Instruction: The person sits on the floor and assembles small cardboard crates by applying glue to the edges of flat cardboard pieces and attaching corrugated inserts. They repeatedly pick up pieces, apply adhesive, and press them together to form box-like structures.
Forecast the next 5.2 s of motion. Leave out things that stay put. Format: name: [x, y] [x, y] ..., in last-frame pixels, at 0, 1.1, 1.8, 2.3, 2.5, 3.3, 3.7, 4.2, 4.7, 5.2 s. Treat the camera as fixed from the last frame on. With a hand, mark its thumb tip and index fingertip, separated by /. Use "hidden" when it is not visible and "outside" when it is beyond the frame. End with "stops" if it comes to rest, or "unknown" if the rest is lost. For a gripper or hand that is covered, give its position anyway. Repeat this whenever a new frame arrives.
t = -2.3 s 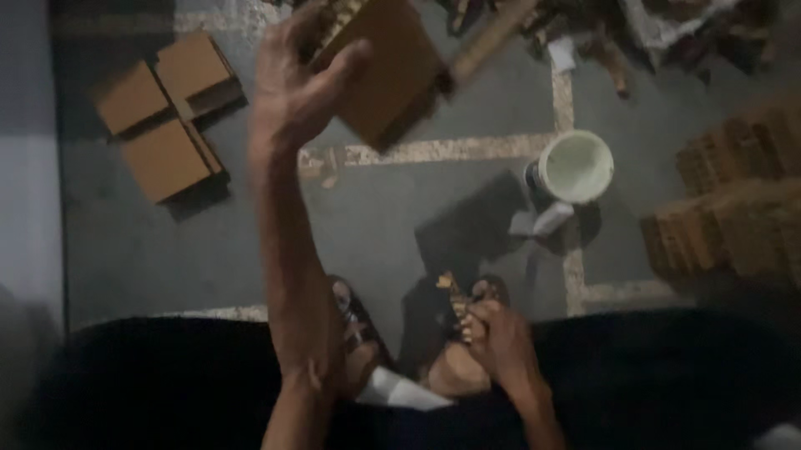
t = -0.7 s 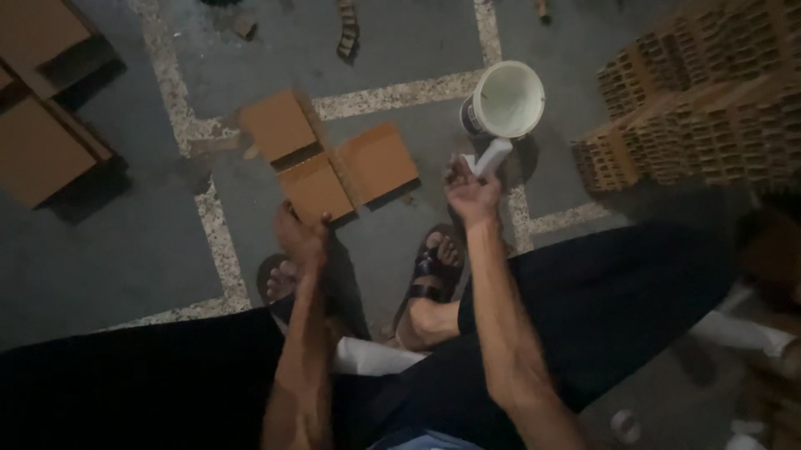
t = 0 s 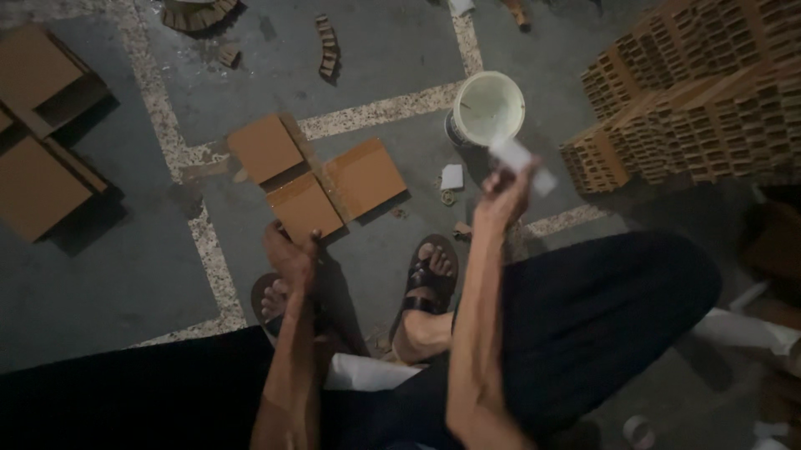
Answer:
three-panel honeycomb cardboard piece: [313, 185] [327, 180] [323, 187] [326, 189] [329, 189] stops
long white foam glue applicator: [522, 165] [488, 132] [345, 163] [353, 181] [364, 204] [365, 209] [355, 169] [368, 162] [394, 152] [381, 157]
left hand: [317, 231]/[283, 222] [331, 228]/[298, 219] [327, 230]/[300, 217] [329, 230]/[299, 220] [329, 229]/[299, 217] [333, 229]/[302, 215] [335, 228]/[299, 212] [326, 226]/[302, 215] stops
right hand: [537, 163]/[516, 160] [483, 126]/[507, 127] [345, 163]/[370, 157] [358, 181]/[373, 174] [368, 208]/[381, 198] [366, 208]/[381, 190] [359, 176]/[372, 168] [392, 169]/[385, 153] [414, 155]/[415, 145] [404, 166]/[391, 146]

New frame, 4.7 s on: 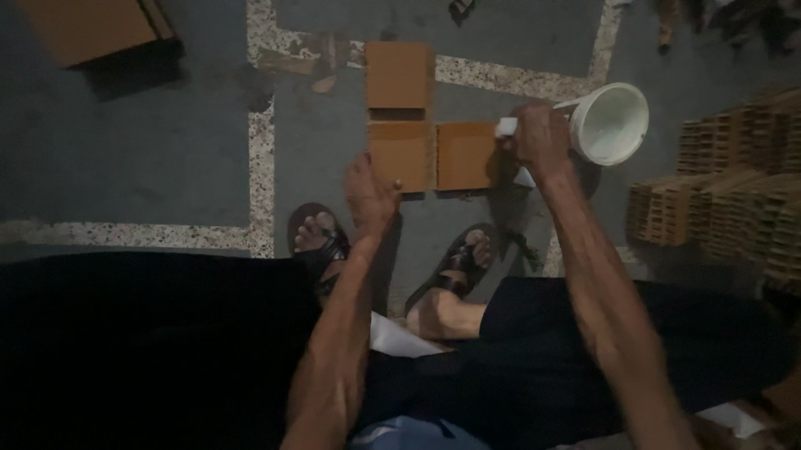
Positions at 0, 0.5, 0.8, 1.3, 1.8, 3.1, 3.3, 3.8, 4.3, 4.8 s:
three-panel honeycomb cardboard piece: [409, 138] [409, 136] [400, 139] [408, 137] [413, 137] [404, 117] [403, 114] [401, 135] [409, 132] [411, 131]
long white foam glue applicator: [507, 127] [496, 129] [442, 125] [636, 105] [623, 117] [399, 132] [374, 129] [419, 132] [564, 125] [545, 100]
right hand: [508, 134]/[514, 123] [495, 142]/[493, 116] [439, 137]/[439, 113] [610, 98]/[632, 100] [590, 124]/[622, 132] [394, 134]/[397, 118] [373, 133]/[371, 116] [426, 147]/[424, 123] [543, 118]/[558, 117] [507, 124]/[536, 98]

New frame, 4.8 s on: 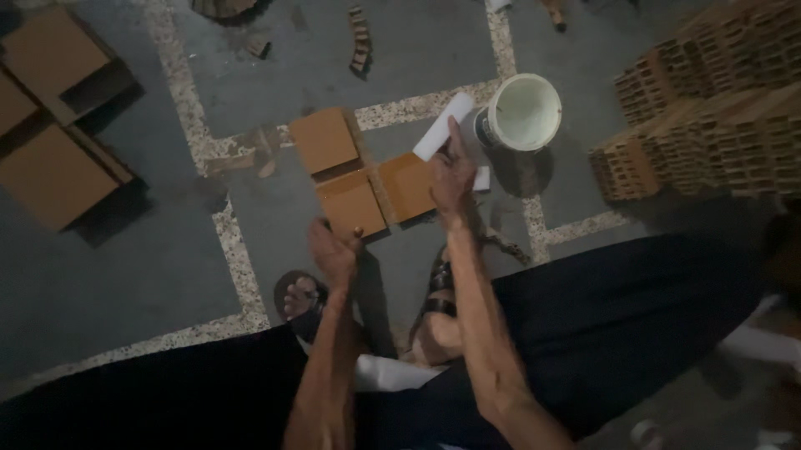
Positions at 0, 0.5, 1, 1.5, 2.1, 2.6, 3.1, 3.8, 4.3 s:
three-panel honeycomb cardboard piece: [357, 183] [354, 181] [353, 180] [352, 183] [345, 184] [343, 181] [346, 182] [351, 191] [352, 205]
left hand: [354, 227]/[330, 221] [357, 228]/[332, 224] [355, 230]/[332, 224] [356, 225]/[328, 222] [359, 222]/[326, 221] [340, 226]/[322, 217] [316, 157]/[286, 125] [331, 159]/[338, 150] [350, 186]/[368, 159]
right hand: [434, 151]/[451, 120] [429, 141]/[440, 122] [447, 145]/[453, 137] [415, 185]/[444, 170] [384, 196]/[408, 162] [368, 201]/[381, 167] [363, 206]/[388, 172] [373, 204]/[384, 176] [373, 204]/[385, 175]

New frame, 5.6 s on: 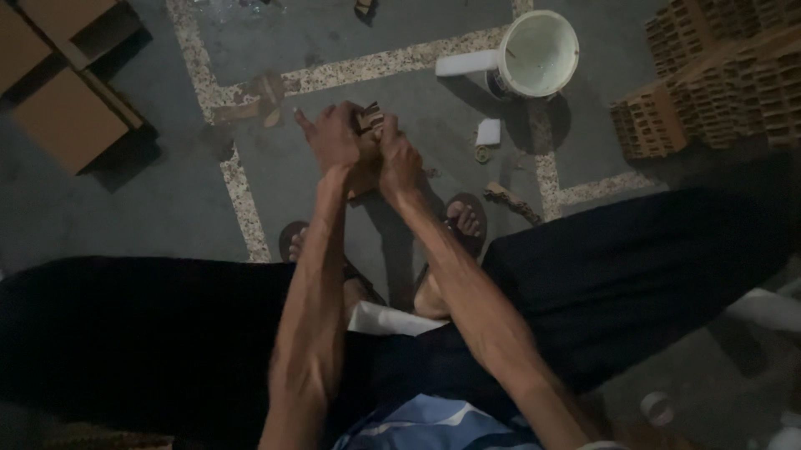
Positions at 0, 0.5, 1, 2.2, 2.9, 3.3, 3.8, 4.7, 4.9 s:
thin rubber band: hidden hidden hidden [391, 135] [389, 142] [396, 141] [383, 143] [351, 166] [353, 159]
left hand: [377, 130]/[361, 113] [378, 131]/[362, 111] [379, 130]/[360, 111] [375, 127]/[364, 106] [373, 122]/[362, 107] [363, 121]/[348, 78] [375, 146]/[376, 130] [299, 167]/[305, 130] [311, 153]/[313, 127]
right hand: [379, 139]/[385, 126] [436, 150]/[459, 136] [433, 162]/[439, 154] [393, 135]/[395, 128] [395, 144]/[402, 118] [399, 141]/[404, 116] [395, 143]/[394, 112] [378, 160]/[381, 95] [384, 156]/[387, 111]

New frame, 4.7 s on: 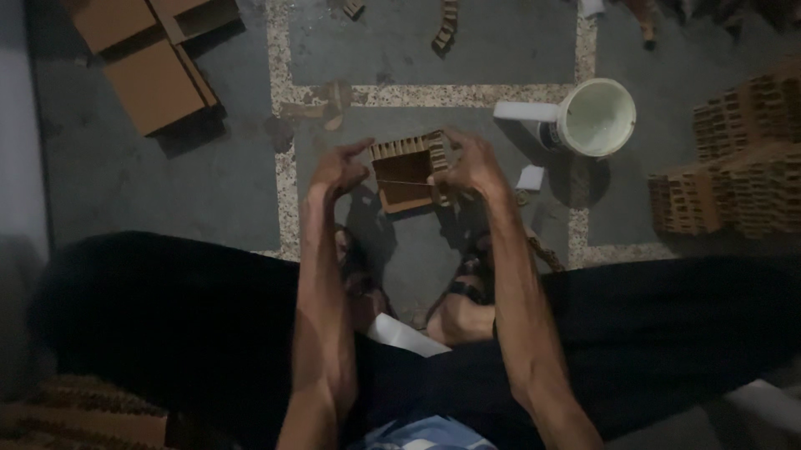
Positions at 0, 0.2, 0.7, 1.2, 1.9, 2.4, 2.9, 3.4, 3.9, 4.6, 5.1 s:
three-panel honeycomb cardboard piece: [409, 172] [410, 172] [425, 168] [426, 169] [424, 160] [399, 157] [431, 166] [440, 198] [438, 216] [428, 245] [427, 250]
thin rubber band: [403, 183] [404, 177] hidden hidden hidden hidden [447, 169] [436, 181] [438, 194] [453, 219] [450, 227]
left hand: [354, 175]/[366, 142] [366, 164]/[371, 141] [438, 164]/[392, 114] [441, 153]/[391, 109] [454, 173]/[403, 132] [464, 190]/[425, 141] [399, 151]/[397, 151] [370, 162]/[400, 167] [371, 167]/[398, 173] [401, 208]/[408, 208] [411, 218]/[411, 207]
right hand: [431, 181]/[444, 123] [437, 178]/[445, 138] [435, 175]/[444, 144] [432, 203]/[448, 182] [449, 189]/[444, 190] [425, 191]/[429, 199] [416, 207]/[423, 176] [531, 250]/[532, 135] [476, 285]/[495, 145] [438, 341]/[493, 185] [432, 321]/[486, 198]

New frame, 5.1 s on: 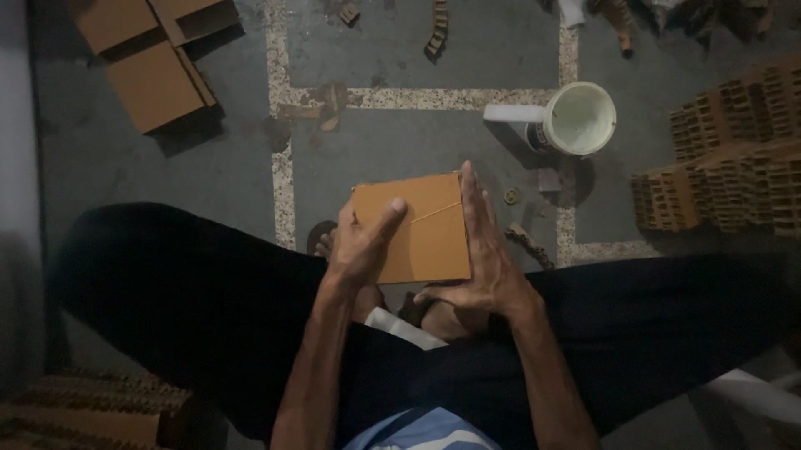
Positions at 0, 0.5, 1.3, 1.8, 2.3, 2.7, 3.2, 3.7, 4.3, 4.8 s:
three-panel honeycomb cardboard piece: [413, 230] [414, 230] [414, 234] [416, 234] [426, 218] [433, 218] [428, 207] [428, 219] [425, 224] [422, 229]
thin rubber band: [434, 212] [436, 216] [439, 221] [441, 221] [443, 211] [444, 204] [445, 197] [446, 202] [448, 210] [444, 216]
left hand: [398, 203]/[398, 197] [402, 207]/[398, 198] [406, 209]/[400, 203] [407, 208]/[400, 201] [406, 201]/[397, 184] [413, 209]/[411, 192] [407, 201]/[404, 181] [407, 200]/[404, 182] [414, 200]/[404, 190] [411, 205]/[410, 202]
right hand: [419, 305]/[466, 180] [415, 303]/[468, 184] [429, 301]/[476, 182] [426, 291]/[474, 177] [429, 269]/[416, 193] [402, 258]/[386, 183] [411, 255]/[398, 177] [401, 259]/[398, 161] [439, 281]/[481, 169] [434, 288]/[475, 178]

